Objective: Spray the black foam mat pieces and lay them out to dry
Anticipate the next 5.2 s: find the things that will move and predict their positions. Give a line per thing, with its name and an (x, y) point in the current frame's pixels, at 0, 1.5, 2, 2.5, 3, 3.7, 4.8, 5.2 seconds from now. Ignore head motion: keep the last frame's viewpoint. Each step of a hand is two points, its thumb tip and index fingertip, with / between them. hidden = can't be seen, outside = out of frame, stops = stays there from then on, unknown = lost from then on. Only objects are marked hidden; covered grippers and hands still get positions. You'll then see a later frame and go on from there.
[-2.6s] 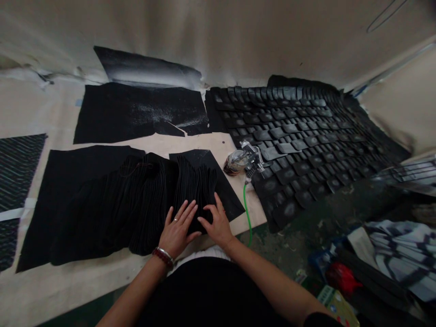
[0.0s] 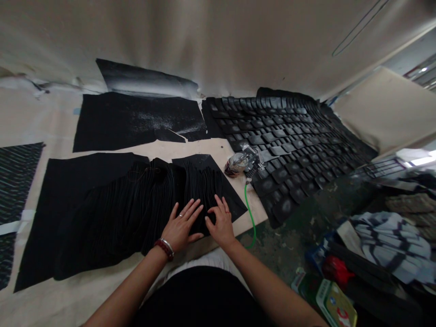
left hand: (202, 233)/(204, 207) (194, 228)/(199, 207) unknown
right hand: (210, 218)/(209, 213) (205, 219)/(202, 215) (200, 220)/(202, 213) (196, 217)/(198, 215) (199, 217)/(195, 213) (194, 215)/(195, 211) (198, 206)/(196, 202) (193, 204)/(192, 201)

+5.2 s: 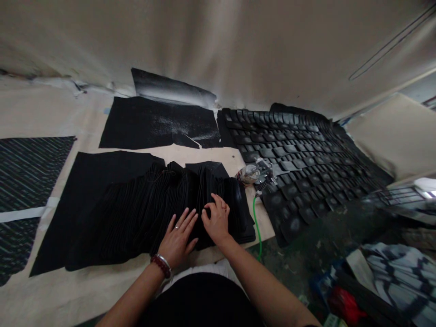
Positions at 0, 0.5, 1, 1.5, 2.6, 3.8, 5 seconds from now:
stack of black foam pieces: (169, 210) (169, 209) (169, 210) (169, 210) (176, 211) (192, 208) (191, 208)
right hand: (206, 211)/(206, 208) (206, 212)/(202, 209) (198, 207)/(205, 207) (202, 205)/(204, 205) (214, 209)/(206, 201) (209, 208)/(211, 199) (206, 210)/(205, 202)

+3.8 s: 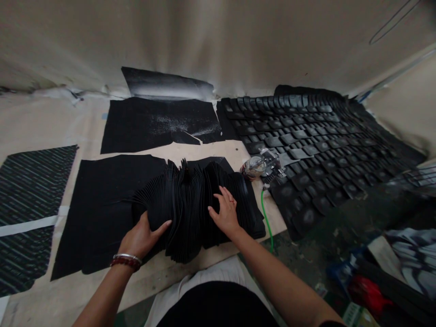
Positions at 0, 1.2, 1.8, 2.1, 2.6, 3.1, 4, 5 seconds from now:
right hand: (212, 207)/(214, 197) (209, 210)/(207, 201) (207, 211)/(205, 203) (195, 213)/(203, 206) (204, 213)/(202, 205) (197, 215)/(200, 208) (196, 216)/(198, 209) (198, 217)/(194, 213)

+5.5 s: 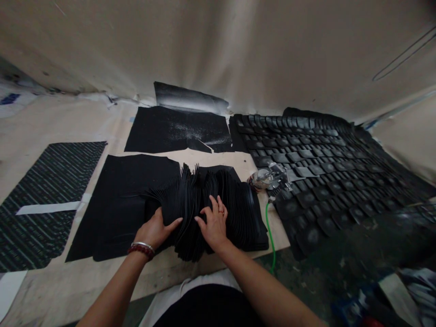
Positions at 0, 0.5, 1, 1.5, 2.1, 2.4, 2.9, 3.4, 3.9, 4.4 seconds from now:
left hand: (179, 219)/(165, 210) (184, 220)/(161, 202) (189, 226)/(169, 204) (189, 225)/(170, 204) stops
right hand: (198, 218)/(202, 215) (200, 218)/(203, 214) (206, 219)/(204, 214) (196, 219)/(199, 216) (197, 217)/(199, 213) (197, 217)/(201, 214) (193, 216)/(198, 213) (205, 217)/(202, 209) (195, 210)/(196, 206) (191, 211)/(196, 207)

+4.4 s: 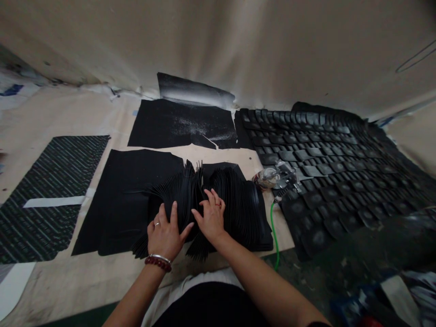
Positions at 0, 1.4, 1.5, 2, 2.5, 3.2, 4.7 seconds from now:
right hand: (195, 210)/(200, 207) (202, 210)/(198, 207) (196, 209)/(197, 208) (195, 211)/(197, 208) (196, 210)/(196, 208) (200, 210)/(196, 205) (189, 209)/(190, 206)

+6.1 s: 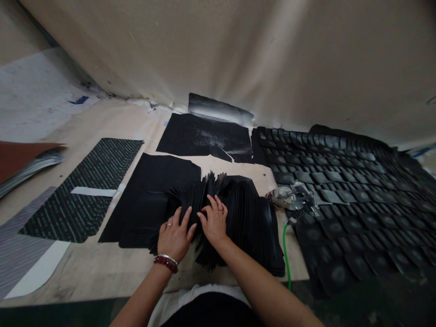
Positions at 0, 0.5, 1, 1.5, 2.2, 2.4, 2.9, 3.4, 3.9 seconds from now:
left hand: (194, 225)/(191, 208) (194, 225)/(190, 208) (193, 224)/(190, 208) (193, 224)/(190, 208) (191, 227)/(179, 213) stops

